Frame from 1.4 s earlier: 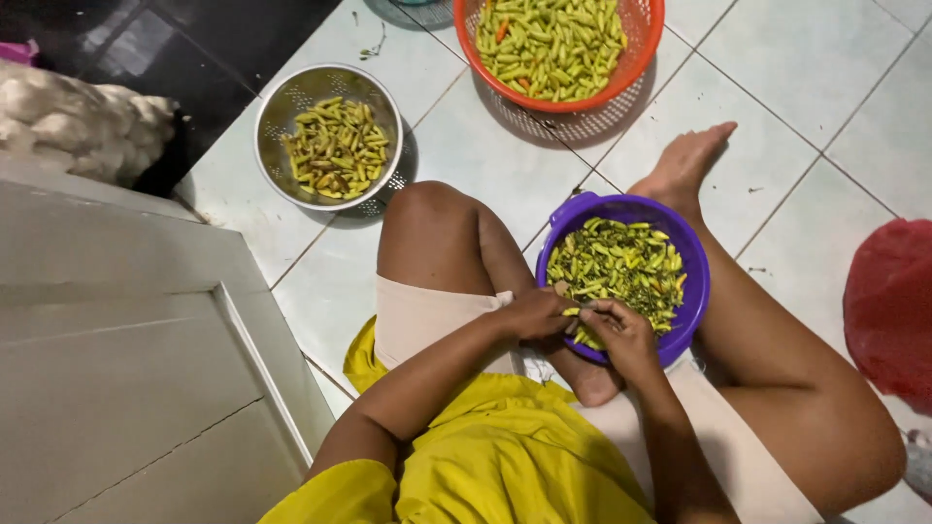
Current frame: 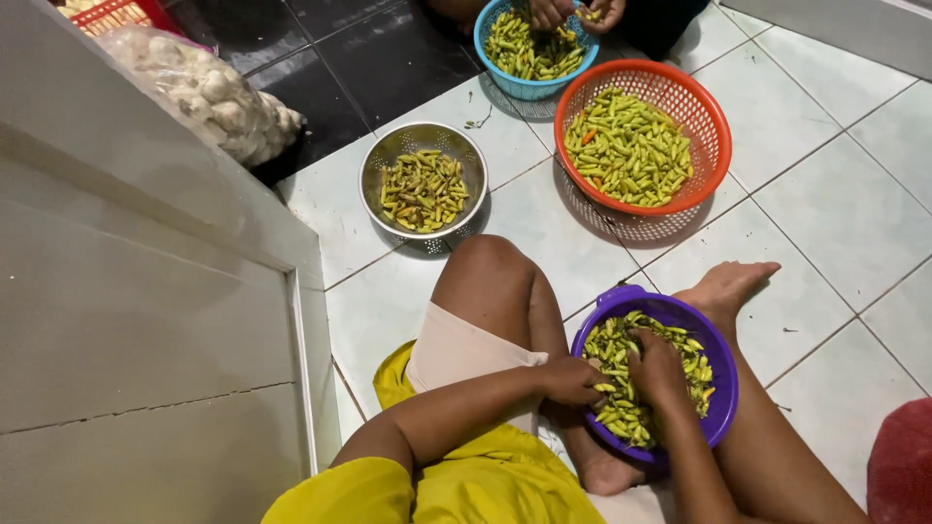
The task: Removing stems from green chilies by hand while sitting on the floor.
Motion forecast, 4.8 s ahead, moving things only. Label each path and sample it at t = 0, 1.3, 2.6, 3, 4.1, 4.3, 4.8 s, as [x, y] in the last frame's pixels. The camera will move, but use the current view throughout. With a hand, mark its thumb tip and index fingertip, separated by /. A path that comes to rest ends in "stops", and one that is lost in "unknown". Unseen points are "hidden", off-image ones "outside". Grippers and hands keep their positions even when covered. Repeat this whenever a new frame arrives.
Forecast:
few green chilies: [603, 387] [601, 377] [603, 368] [600, 370] [604, 372] [604, 371] [608, 383]
left hand: [601, 398]/[597, 403] [598, 388]/[597, 390] [600, 378]/[600, 380] [602, 380]/[602, 379] [601, 382]/[600, 389] [600, 381]/[606, 385] [599, 398]/[585, 394]
right hand: [631, 355]/[632, 334] [657, 380]/[662, 369] [616, 384]/[618, 376] [616, 386]/[617, 374] [632, 377]/[628, 372] [668, 380]/[686, 354] [608, 395]/[615, 377]

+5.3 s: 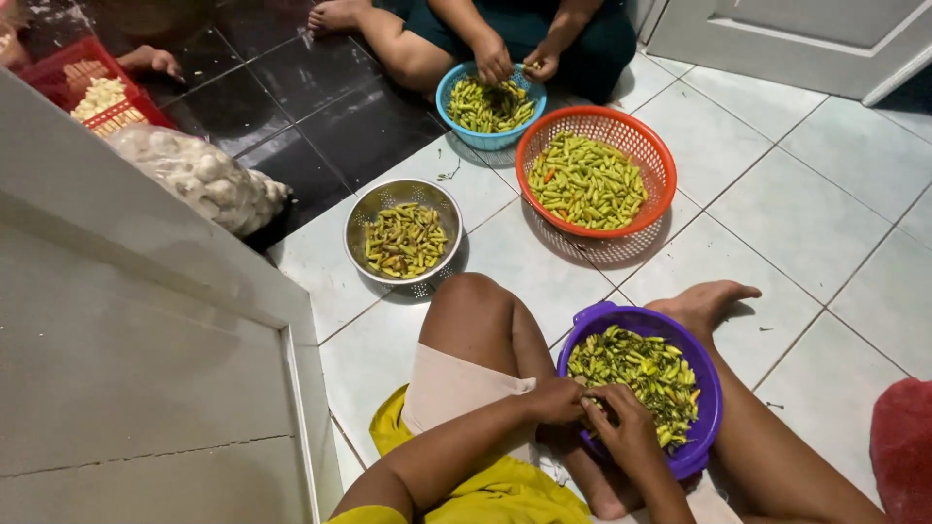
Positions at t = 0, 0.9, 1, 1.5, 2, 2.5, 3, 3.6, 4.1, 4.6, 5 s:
handful of green chilies: hidden hidden hidden hidden hidden [646, 338] [635, 342] [638, 363] [622, 330] [632, 211] hidden
left hand: [583, 410]/[580, 414] [591, 414]/[588, 428] [590, 414]/[594, 424] [594, 423]/[592, 425] [594, 418]/[586, 421] [595, 418]/[597, 420] [595, 418]/[591, 420] [594, 415]/[588, 417] [594, 415]/[598, 414] [597, 416]/[599, 427] [593, 412]/[591, 420]
right hand: [587, 409]/[589, 396] [676, 401]/[674, 389] [672, 404]/[670, 394] [674, 384]/[667, 378] [655, 324]/[642, 337] [646, 335]/[643, 331] [654, 343]/[638, 324] [654, 350]/[643, 348] [635, 312]/[623, 313] [646, 188]/[631, 192] [525, 219]/[525, 202]

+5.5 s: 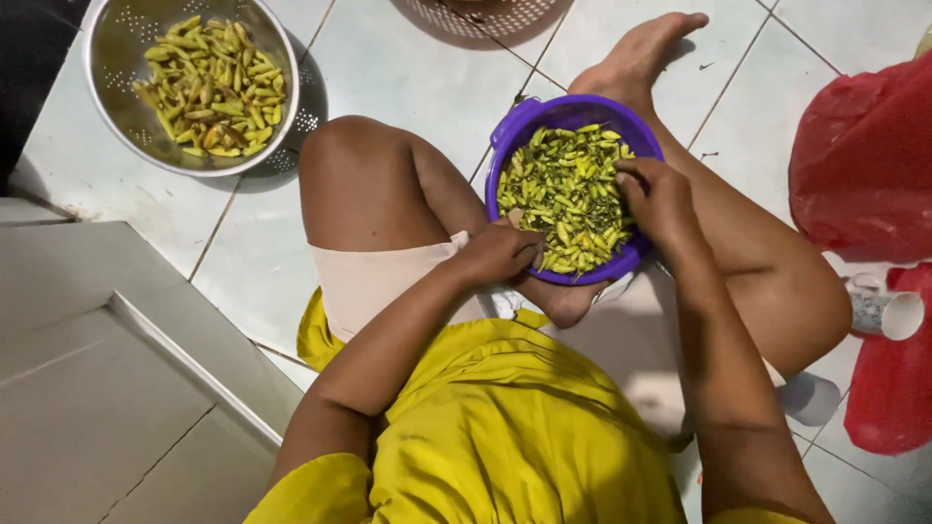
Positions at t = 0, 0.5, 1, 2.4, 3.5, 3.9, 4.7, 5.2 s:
left hand: [534, 257]/[537, 252] [534, 254]/[533, 252] [535, 260]/[537, 257] [532, 261]/[528, 261] [527, 256]/[538, 245] [524, 261]/[534, 254] [523, 262]/[531, 259] [530, 267]/[521, 267]
right hand: [618, 181]/[617, 168] [570, 165]/[563, 158] [623, 222]/[623, 200] [537, 256]/[539, 250] [548, 253]/[548, 244] [538, 263]/[536, 257] [565, 213]/[565, 202] [526, 265]/[528, 233]

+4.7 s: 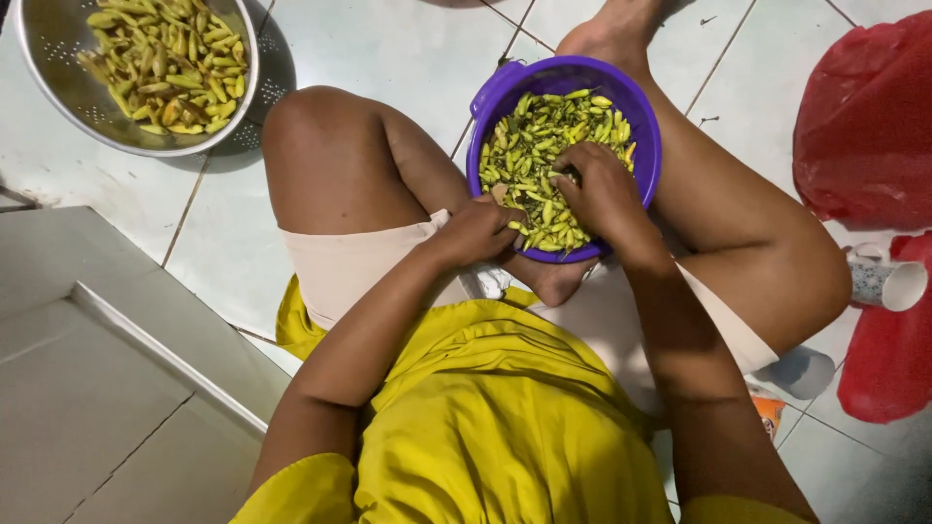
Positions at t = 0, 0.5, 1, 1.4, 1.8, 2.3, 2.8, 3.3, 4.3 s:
small bunch of green chilies: [515, 226] [529, 220] [458, 125] hidden hidden hidden hidden hidden hidden
left hand: [512, 234]/[521, 231] [520, 240]/[511, 239] [512, 226]/[515, 230] [517, 232]/[524, 224] [522, 231]/[522, 230] [520, 231]/[527, 219] [517, 229]/[529, 213] [520, 231]/[522, 229] [520, 232]/[535, 215]
right hand: [557, 181]/[558, 169] [514, 239]/[517, 204] [451, 138]/[457, 121] outside [518, 130]/[517, 122] [540, 161]/[541, 143] [537, 219]/[535, 210] [549, 195]/[545, 176] [553, 228]/[547, 213]

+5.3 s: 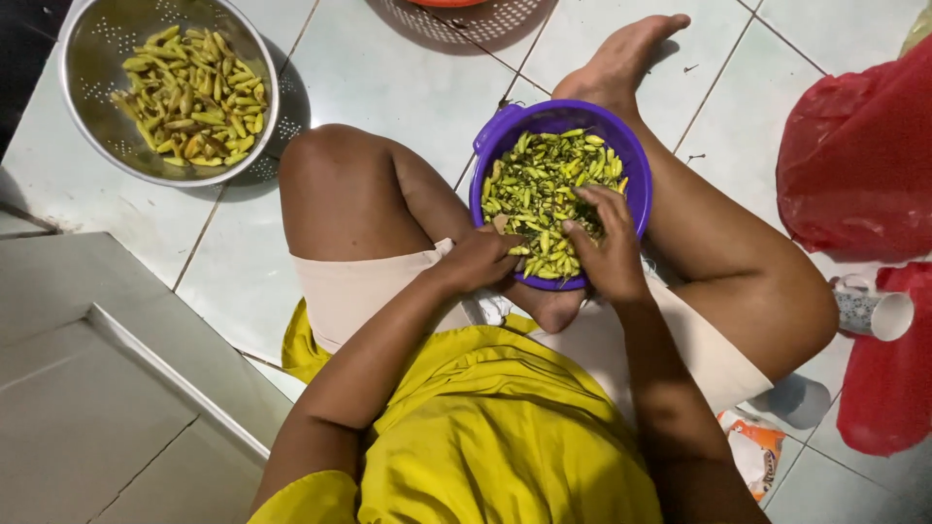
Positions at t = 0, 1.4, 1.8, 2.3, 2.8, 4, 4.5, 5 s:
left hand: [516, 263]/[524, 251] [517, 261]/[524, 249] [521, 265]/[524, 255] [517, 258]/[518, 259] [519, 265]/[512, 269] [513, 268]/[510, 274] [519, 267]/[511, 272] [515, 272]/[515, 267]
right hand: [568, 227]/[577, 193] [539, 144]/[547, 137] [558, 230]/[547, 215] [540, 255]/[535, 239] [541, 255]/[531, 242] [545, 251]/[539, 247] [554, 272]/[548, 256] [521, 257]/[517, 251]

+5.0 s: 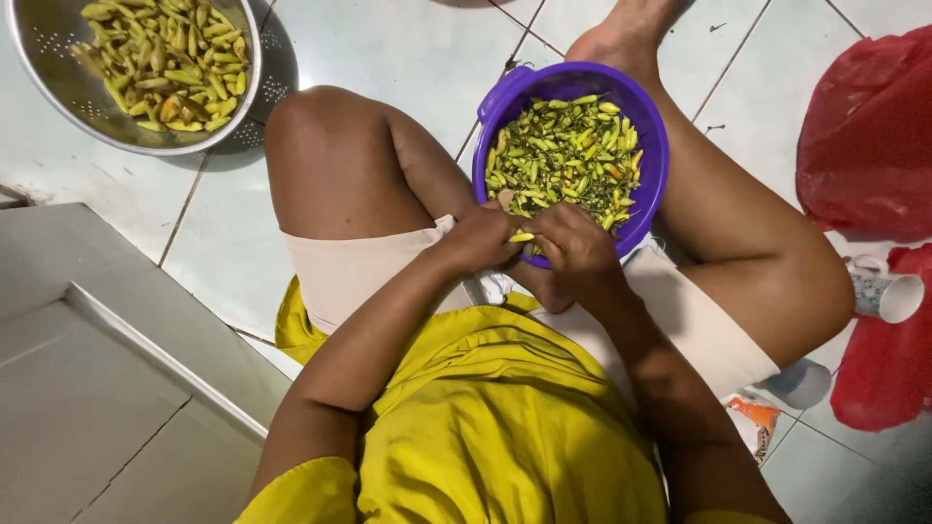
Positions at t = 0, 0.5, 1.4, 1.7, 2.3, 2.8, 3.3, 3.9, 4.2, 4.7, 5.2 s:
small bunch of green chilies: [521, 237] [522, 235] [528, 234] [558, 202] hidden hidden hidden hidden hidden hidden hidden
left hand: [519, 248]/[520, 242] [521, 251]/[519, 251] [523, 253]/[511, 249] [525, 249]/[518, 250] [526, 248]/[524, 251] [523, 244]/[525, 242] [521, 244]/[530, 237] [518, 250]/[532, 229] [519, 263]/[519, 255] [521, 259]/[514, 271] [522, 262]/[522, 267]
right hand: [528, 237]/[524, 229] [535, 248]/[537, 241] [522, 248]/[518, 225] [557, 208]/[550, 195] [654, 136]/[666, 117] [573, 140]/[586, 116] [581, 194]/[593, 155] [540, 244]/[543, 234] [535, 249]/[534, 243] [560, 193]/[548, 178] [496, 174]/[496, 158]

